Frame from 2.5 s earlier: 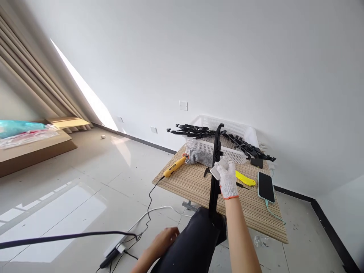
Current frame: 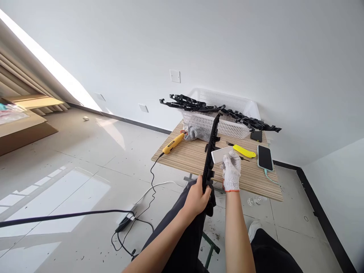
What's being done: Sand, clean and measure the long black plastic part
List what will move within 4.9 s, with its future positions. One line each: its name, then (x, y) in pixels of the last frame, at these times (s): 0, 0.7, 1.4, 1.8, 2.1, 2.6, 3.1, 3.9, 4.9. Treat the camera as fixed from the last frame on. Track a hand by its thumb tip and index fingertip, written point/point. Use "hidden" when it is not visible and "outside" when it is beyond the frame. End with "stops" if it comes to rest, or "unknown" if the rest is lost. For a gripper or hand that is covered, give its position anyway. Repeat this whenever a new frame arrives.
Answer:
long black plastic part: (209, 162) (211, 162) (210, 162) (210, 162) (211, 162) (209, 166) (209, 167) (210, 166) (217, 166)
white and grey sanding block: (222, 155) (218, 157) (223, 154) (222, 149) (221, 147) (214, 157) (214, 157) (216, 158) (222, 153)
left hand: (208, 187)/(207, 185) (211, 187)/(210, 184) (209, 189)/(206, 187) (209, 188)/(207, 186) (209, 188)/(208, 185) (209, 188)/(208, 185) (209, 188)/(207, 187) (209, 187)/(206, 186) (217, 187)/(214, 185)
right hand: (223, 156)/(228, 154) (224, 156)/(228, 154) (224, 156)/(228, 155) (223, 154)/(227, 153) (220, 155)/(227, 149) (218, 158)/(219, 163) (219, 158)/(219, 160) (222, 158)/(220, 161) (226, 156)/(223, 161)

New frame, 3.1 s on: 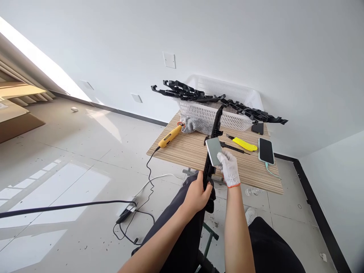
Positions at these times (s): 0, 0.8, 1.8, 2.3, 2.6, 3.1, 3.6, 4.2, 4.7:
long black plastic part: (209, 161) (209, 160) (217, 159) (219, 158) (216, 157) (217, 155) (220, 155) (219, 156) (214, 156)
white and grey sanding block: (214, 151) (216, 152) (223, 147) (227, 146) (226, 147) (229, 145) (231, 144) (232, 145) (228, 146)
left hand: (209, 183)/(206, 181) (209, 182)/(206, 181) (216, 181)/(214, 179) (219, 183)/(216, 181) (213, 182)/(211, 181) (214, 179)/(212, 179) (217, 179)/(215, 179) (215, 181)/(214, 180) (211, 182)/(209, 182)
right hand: (219, 152)/(220, 154) (222, 152)/(221, 154) (226, 150)/(223, 155) (236, 148)/(233, 150) (236, 148)/(234, 149) (230, 151)/(237, 143) (236, 149)/(241, 146) (237, 149)/(239, 146) (232, 149)/(234, 148)

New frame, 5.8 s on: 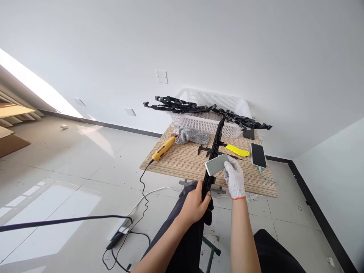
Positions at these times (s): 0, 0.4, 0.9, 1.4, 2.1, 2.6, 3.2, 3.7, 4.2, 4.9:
long black plastic part: (210, 168) (212, 169) (210, 168) (214, 166) (217, 166) (214, 172) (207, 190) (204, 193) (200, 194) (199, 192)
white and grey sanding block: (217, 165) (221, 164) (217, 164) (227, 162) (237, 155) (238, 156) (224, 157) (219, 147) (213, 154) (214, 153)
left hand: (209, 192)/(207, 190) (211, 193)/(209, 190) (208, 192)/(206, 190) (213, 190)/(211, 188) (213, 192)/(212, 188) (212, 189)/(212, 185) (210, 184)/(208, 182) (207, 188)/(206, 181) (205, 178)/(203, 179) (205, 178)/(205, 178)
right hand: (226, 160)/(227, 156) (229, 160)/(231, 157) (228, 161)/(227, 159) (236, 159)/(235, 155) (234, 159)/(232, 162) (229, 160)/(228, 158) (234, 159)/(231, 154) (227, 149)/(224, 144) (221, 148)/(220, 148) (222, 148)/(219, 147)

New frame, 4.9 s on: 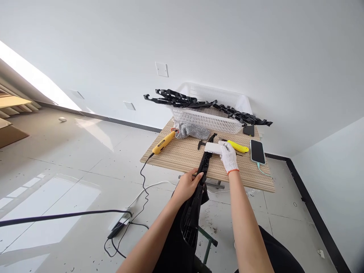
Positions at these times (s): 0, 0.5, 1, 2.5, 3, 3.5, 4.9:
white and grey sanding block: (214, 148) (215, 147) (213, 148) (220, 142) (214, 146) (222, 144) (217, 144)
left hand: (204, 172)/(204, 173) (205, 175)/(206, 173) (206, 175)/(206, 169) (204, 173)/(204, 167) (205, 174)/(204, 168) (205, 175)/(205, 168) (203, 173)/(202, 164)
right hand: (222, 144)/(219, 143) (225, 144)/(221, 141) (226, 144)/(222, 140) (225, 144)/(224, 142) (226, 145)/(224, 144) (227, 148)/(227, 140) (222, 147)/(221, 143)

